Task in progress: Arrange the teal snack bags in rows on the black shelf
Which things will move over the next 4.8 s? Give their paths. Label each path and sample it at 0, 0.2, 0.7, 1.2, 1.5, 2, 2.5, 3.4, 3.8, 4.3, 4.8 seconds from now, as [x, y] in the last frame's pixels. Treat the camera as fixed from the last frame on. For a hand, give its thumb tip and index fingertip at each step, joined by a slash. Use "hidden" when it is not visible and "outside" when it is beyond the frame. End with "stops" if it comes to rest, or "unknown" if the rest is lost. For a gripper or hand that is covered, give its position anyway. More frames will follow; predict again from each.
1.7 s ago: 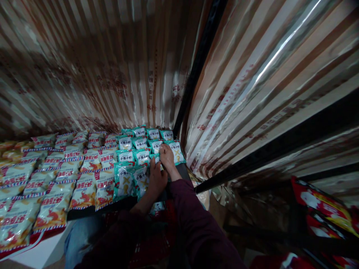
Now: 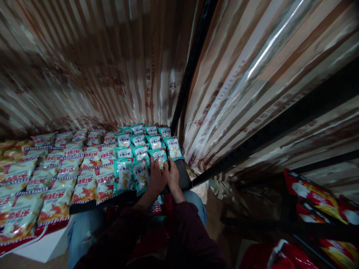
teal snack bag: [159, 158] [160, 157] [159, 157] [158, 156] [157, 155] [157, 154] [157, 157] [156, 158] [156, 159] [152, 158] [152, 158]
teal snack bag: [141, 176] [141, 176] [141, 176] [141, 176] [141, 176] [141, 176] [141, 176] [141, 169] stops
left hand: [161, 169]/[158, 159] [163, 166]/[160, 157] [163, 166]/[162, 159] [161, 164]/[158, 157] [161, 164]/[158, 156] [161, 164]/[159, 155] [159, 190]/[162, 175] [146, 184]/[149, 172] [145, 182]/[145, 171] [144, 182]/[141, 171] [143, 179]/[141, 167]
right hand: [166, 163]/[167, 158] [166, 162]/[167, 157] [165, 162]/[165, 155] [161, 159]/[163, 150] [160, 157]/[162, 148] [160, 158]/[163, 149] [159, 159]/[164, 151] [158, 161]/[163, 152] [157, 162]/[163, 152] [146, 169]/[147, 157] [137, 151]/[138, 144]

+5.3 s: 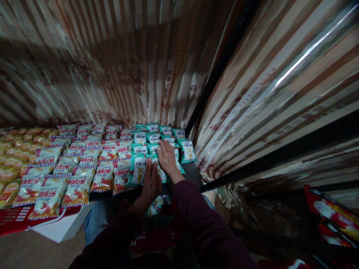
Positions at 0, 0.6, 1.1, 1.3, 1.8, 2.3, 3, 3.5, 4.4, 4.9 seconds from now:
left hand: [158, 175]/[156, 163] [153, 138]/[152, 135] [151, 135]/[150, 129] [151, 131]/[149, 126] [150, 130]/[150, 128] [148, 129]/[148, 125] [139, 127]/[142, 125] [144, 127]/[147, 126] stops
right hand: [159, 148]/[159, 141] [157, 141]/[156, 137] [159, 135]/[159, 131] [159, 132]/[159, 128] [156, 132]/[156, 129] [163, 130]/[164, 128] [159, 129]/[158, 126] [149, 130]/[149, 128] [148, 130]/[149, 126] [155, 129]/[156, 125]

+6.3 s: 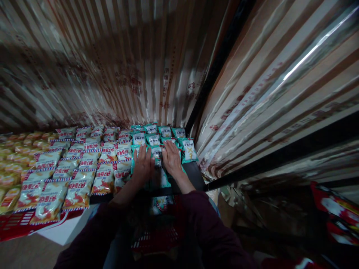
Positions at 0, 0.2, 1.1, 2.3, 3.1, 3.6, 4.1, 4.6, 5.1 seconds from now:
left hand: [153, 159]/[151, 150] [158, 180]/[158, 166] [161, 186]/[160, 172] [159, 195]/[160, 181] [151, 197]/[149, 183] [128, 197]/[124, 185] [124, 194]/[122, 183] [124, 193]/[120, 182] [121, 193]/[118, 182]
right hand: [163, 150]/[162, 142] [163, 164]/[161, 154] [163, 179]/[161, 168] [165, 193]/[163, 180] [166, 197]/[166, 183] [134, 199]/[128, 187] [127, 190]/[123, 182] [122, 182]/[119, 172] [120, 182]/[117, 172]

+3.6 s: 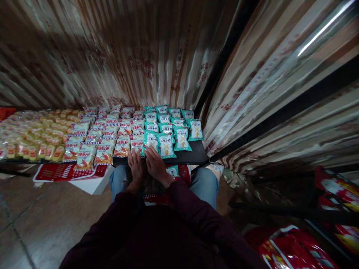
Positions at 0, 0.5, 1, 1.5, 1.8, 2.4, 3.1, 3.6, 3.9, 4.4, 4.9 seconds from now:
left hand: [142, 161]/[139, 151] [140, 158]/[138, 150] [139, 158]/[136, 150] [137, 158]/[134, 150] [136, 157]/[133, 149] [115, 149]/[104, 143] [108, 147]/[96, 144] [108, 147]/[97, 143] [107, 147]/[97, 143] [114, 142]/[105, 136] [131, 136]/[129, 131]
right hand: [148, 160]/[143, 151] [142, 155]/[138, 150] [138, 149]/[135, 141] [136, 149]/[134, 142] [136, 148]/[134, 142] [133, 147]/[130, 138] [132, 148]/[129, 138] [131, 147]/[129, 138] [130, 148]/[129, 138] [130, 140]/[130, 131] [132, 133]/[134, 126]

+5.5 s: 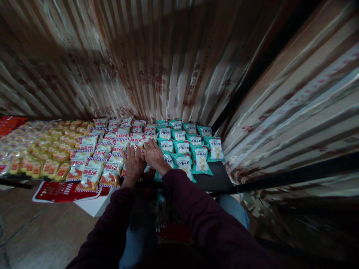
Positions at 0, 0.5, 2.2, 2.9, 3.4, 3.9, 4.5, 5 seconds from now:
teal snack bag: hidden hidden hidden [166, 207] [167, 207] [175, 209] [179, 209] [180, 211]
left hand: [142, 155]/[140, 149] [168, 190]/[168, 176] unknown
right hand: [144, 151]/[145, 143] [168, 179]/[164, 167] unknown

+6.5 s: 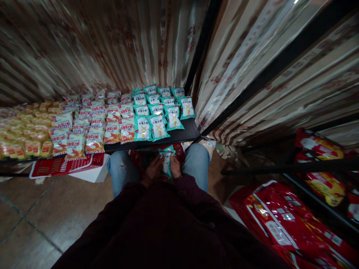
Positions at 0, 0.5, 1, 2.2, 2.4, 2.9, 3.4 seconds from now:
teal snack bag: [165, 163] [166, 162] [165, 160] [163, 158] [162, 157] [163, 155] [167, 148]
left hand: [159, 167]/[164, 158] [160, 166]/[164, 158] [165, 162]/[163, 157] [162, 160]/[162, 156] [162, 159]/[162, 155] [162, 156]/[164, 151] [164, 148]/[169, 145]
right hand: [172, 154]/[165, 158] [173, 154]/[167, 157] [169, 155]/[167, 154] [169, 154]/[170, 148] [172, 152]/[171, 146] [172, 150]/[171, 143] [176, 143]/[173, 141]

